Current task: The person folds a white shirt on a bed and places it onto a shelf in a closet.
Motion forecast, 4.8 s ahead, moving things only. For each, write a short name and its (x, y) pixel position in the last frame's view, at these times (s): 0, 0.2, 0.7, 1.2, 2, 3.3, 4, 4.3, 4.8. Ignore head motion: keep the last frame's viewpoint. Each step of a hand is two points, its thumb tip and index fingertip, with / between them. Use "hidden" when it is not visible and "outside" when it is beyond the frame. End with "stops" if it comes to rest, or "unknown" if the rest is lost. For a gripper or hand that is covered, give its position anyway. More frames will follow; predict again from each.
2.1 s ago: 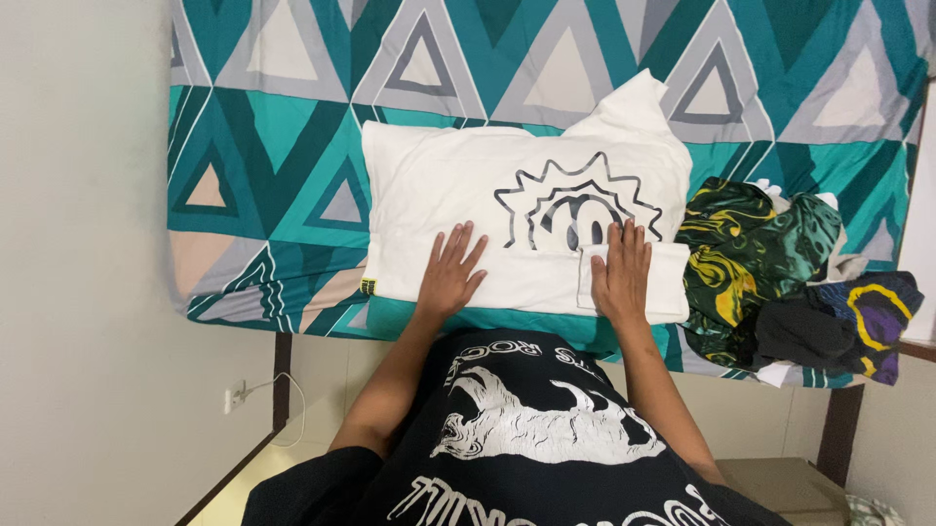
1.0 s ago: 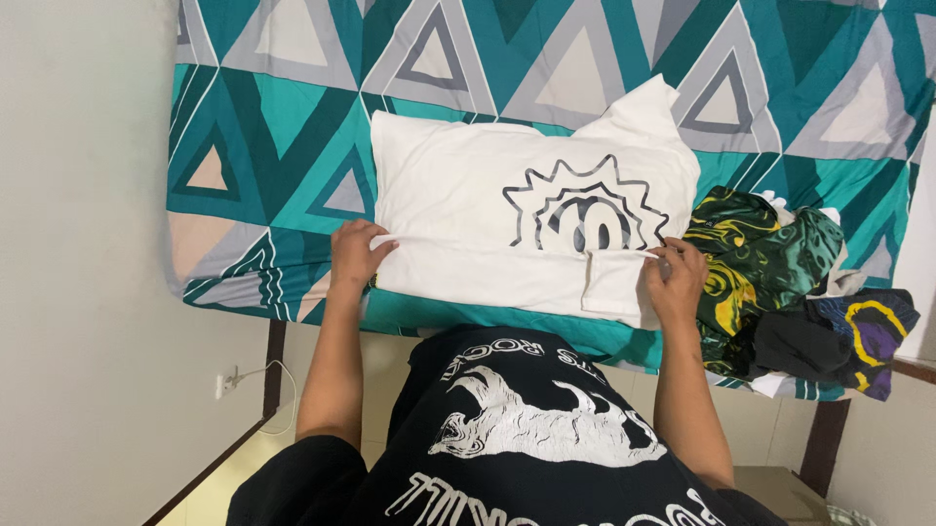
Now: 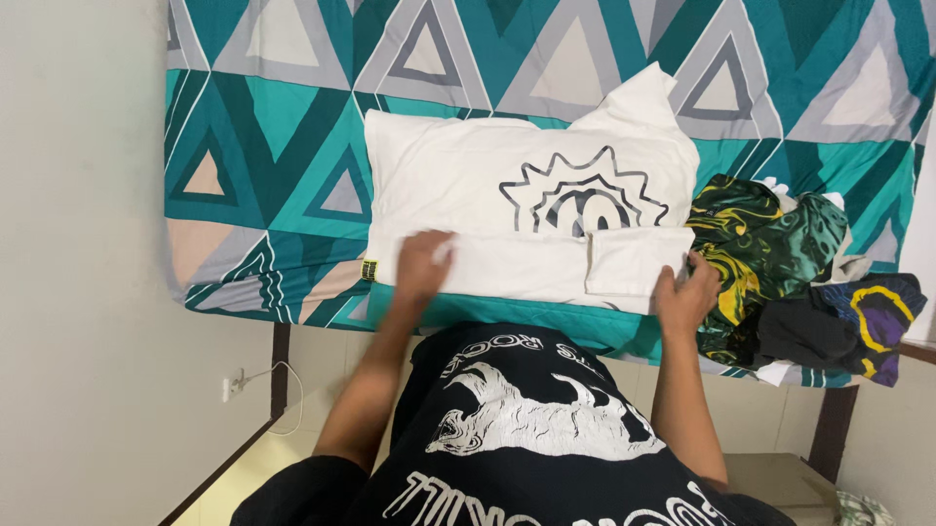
white t-shirt with black sun print: (531, 207) (532, 205) (536, 212) (542, 213) (557, 215) (532, 205) (522, 205) (522, 207) (531, 197)
left hand: (454, 248)/(453, 233) (542, 283)/(540, 276) (599, 293)/(585, 288) (591, 294)/(584, 291) (583, 291)/(583, 259) (406, 252)/(390, 219) (387, 125)/(377, 132) (391, 111)/(373, 105) (396, 111)/(376, 116)
right hand: (665, 270)/(692, 255) (675, 278)/(688, 274) (688, 273)/(693, 269) (679, 293)/(694, 284) (644, 284)/(659, 254) (660, 276)/(675, 264) (659, 144)/(675, 130) (652, 127)/(665, 125) (701, 95)/(706, 94)

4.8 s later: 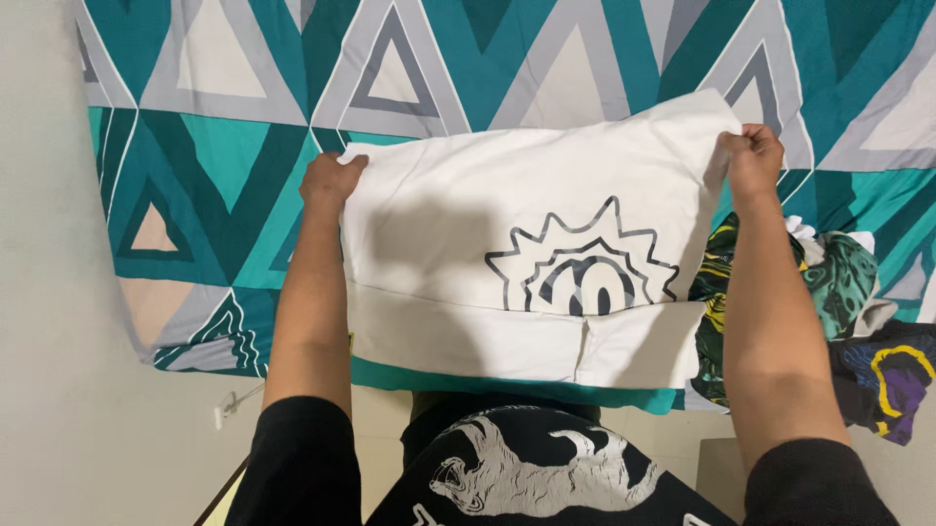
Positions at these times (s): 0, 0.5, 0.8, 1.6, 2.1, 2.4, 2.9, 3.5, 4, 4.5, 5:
white t-shirt with black sun print: (524, 253) (524, 254) (524, 253) (529, 284) (533, 295) (531, 296) (545, 306) (540, 307) (540, 308) (528, 293) (530, 300)
left hand: (364, 160)/(341, 161) (346, 124)/(341, 123) (323, 125)/(324, 122) (343, 275)/(341, 256) (348, 271)/(357, 261) (348, 286)/(359, 276) (383, 306)/(391, 287) (605, 282)/(592, 277) (597, 301)/(586, 293) (407, 351)/(373, 346) (338, 338)/(349, 332)
right hand: (722, 132)/(729, 129) (705, 130)/(700, 132) (742, 135)/(734, 128) (709, 265)/(701, 252) (735, 269)/(728, 255) (719, 292)/(708, 278) (720, 295)/(711, 287) (728, 250)/(717, 252) (698, 275)/(710, 262) (681, 343)/(677, 342) (700, 361)/(717, 346)

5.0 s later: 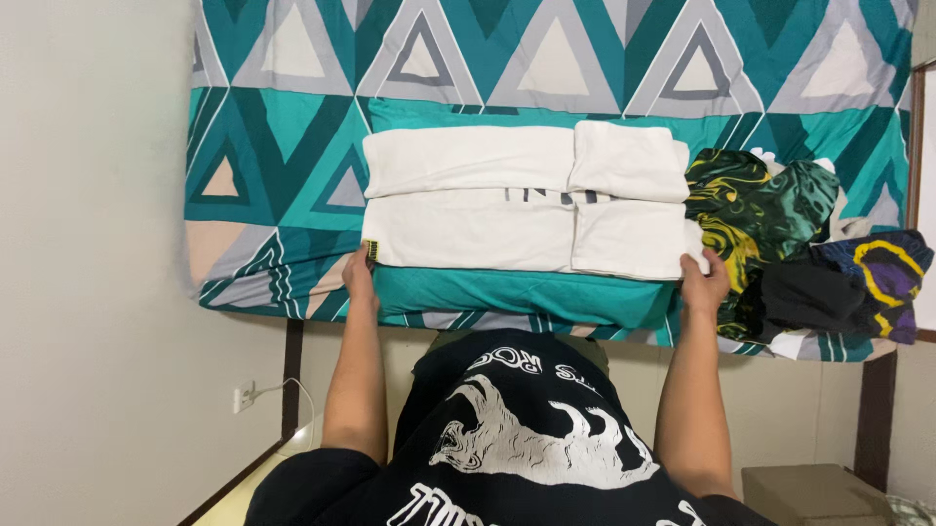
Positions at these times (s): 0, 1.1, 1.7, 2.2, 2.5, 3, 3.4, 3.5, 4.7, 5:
left hand: (362, 238)/(372, 244) (351, 263)/(359, 261) (378, 265)/(377, 266) (395, 227)/(390, 204) (392, 205)/(395, 197) (382, 197)/(383, 193) (390, 210)/(391, 205) (391, 210)/(392, 206) (401, 210)/(403, 197) (388, 197)/(394, 187)
right hand: (683, 251)/(699, 245) (690, 279)/(709, 267) (657, 281)/(671, 271) (649, 230)/(666, 209) (643, 210)/(639, 196) (668, 208)/(671, 199) (657, 216)/(660, 204) (654, 218)/(656, 206) (631, 212)/(629, 194) (644, 207)/(640, 189)

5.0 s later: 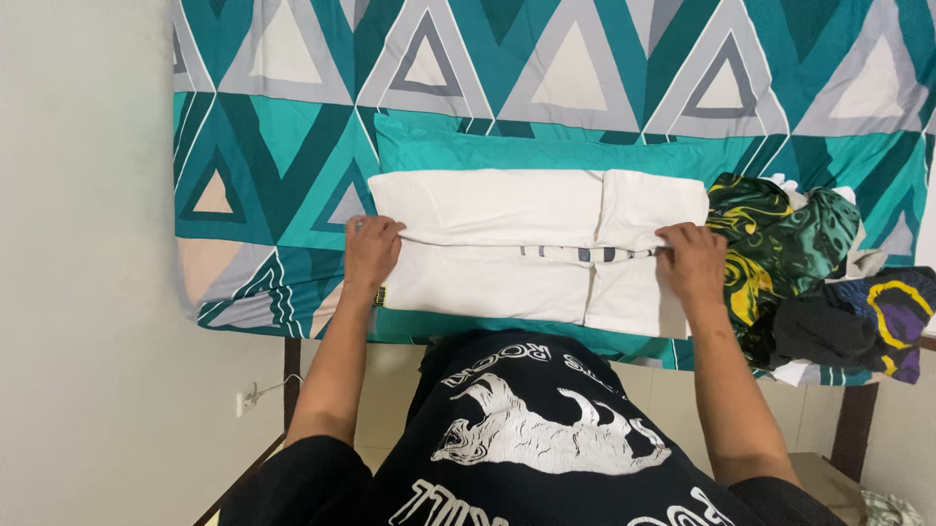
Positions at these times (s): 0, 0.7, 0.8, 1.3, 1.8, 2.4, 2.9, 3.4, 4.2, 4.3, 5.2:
white t-shirt with black sun print: (537, 248) (535, 229) (536, 234) (535, 242) (538, 243) (541, 246) (538, 247) (536, 247) (539, 246) (540, 246) (553, 251)
left hand: (397, 234)/(403, 224) (380, 136)/(384, 129) (382, 168)/(387, 160) (388, 223)/(393, 214) (485, 241)/(494, 228) (519, 243)/(529, 230) (433, 234)/(439, 227) (389, 241)/(395, 235) (599, 212)/(598, 209) (615, 207)/(604, 204) (484, 272)/(490, 253)
right hand: (665, 251)/(662, 233) (712, 158)/(700, 146) (704, 185)/(692, 173) (686, 230)/(682, 215) (643, 245)/(640, 221) (641, 250)/(631, 235) (638, 258)/(631, 242) (650, 254)/(637, 243) (697, 213)/(701, 219) (698, 209)/(700, 217) (625, 283)/(618, 265)

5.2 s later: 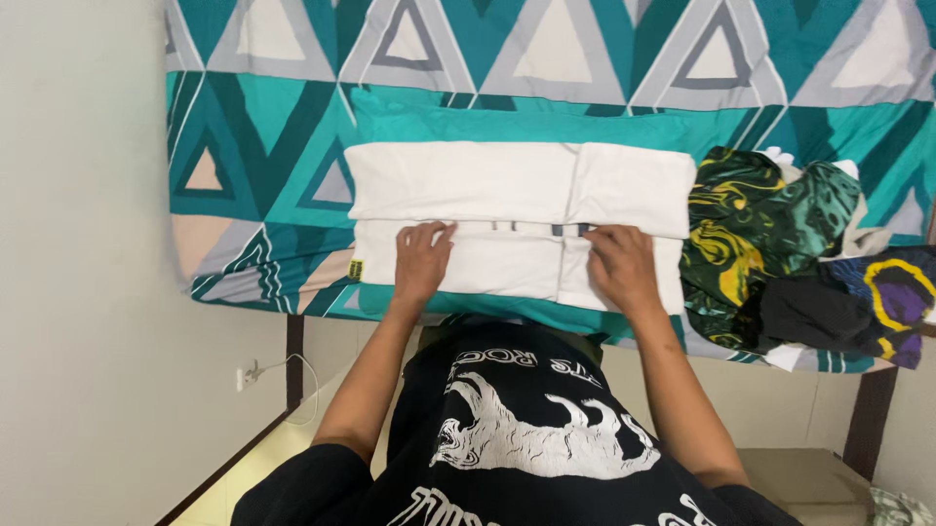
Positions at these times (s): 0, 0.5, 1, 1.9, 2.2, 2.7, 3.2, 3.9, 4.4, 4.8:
left hand: (451, 245)/(457, 225) (398, 230)/(395, 224) (375, 224)/(365, 221) (360, 212)/(357, 206) (349, 208)/(348, 206) (341, 214)/(339, 213) (340, 221)/(339, 219) (562, 199)/(553, 201) (582, 193)/(571, 200) (580, 199)/(572, 188)
right hand: (592, 257)/(584, 238) (600, 253)/(601, 241) (609, 236)/(615, 227) (623, 224)/(628, 205) (621, 222)/(624, 208) (638, 226)/(642, 218) (644, 234)/(646, 224) (687, 214)/(686, 221) (689, 177)/(685, 180) (678, 192)/(692, 180)

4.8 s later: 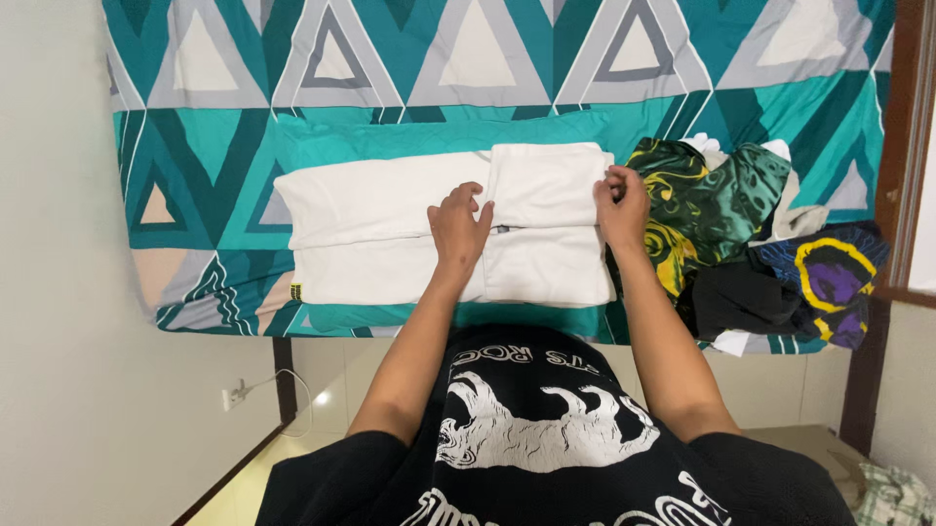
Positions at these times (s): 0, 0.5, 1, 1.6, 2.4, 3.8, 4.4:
white t-shirt with black sun print: (446, 228) (446, 226) (447, 224) (450, 226) (462, 221) (467, 226) (458, 229)
left hand: (489, 205)/(481, 195) (493, 216)/(502, 198) (496, 225)/(493, 211) (496, 252)/(476, 256) (558, 317)/(573, 252) (587, 288)/(595, 232) (571, 298)/(577, 232)
right hand: (596, 188)/(609, 175) (581, 200)/(584, 184) (609, 205)/(604, 200) (589, 244)/(601, 253) (594, 270)/(597, 265) (695, 255)/(612, 233) (641, 269)/(596, 241)

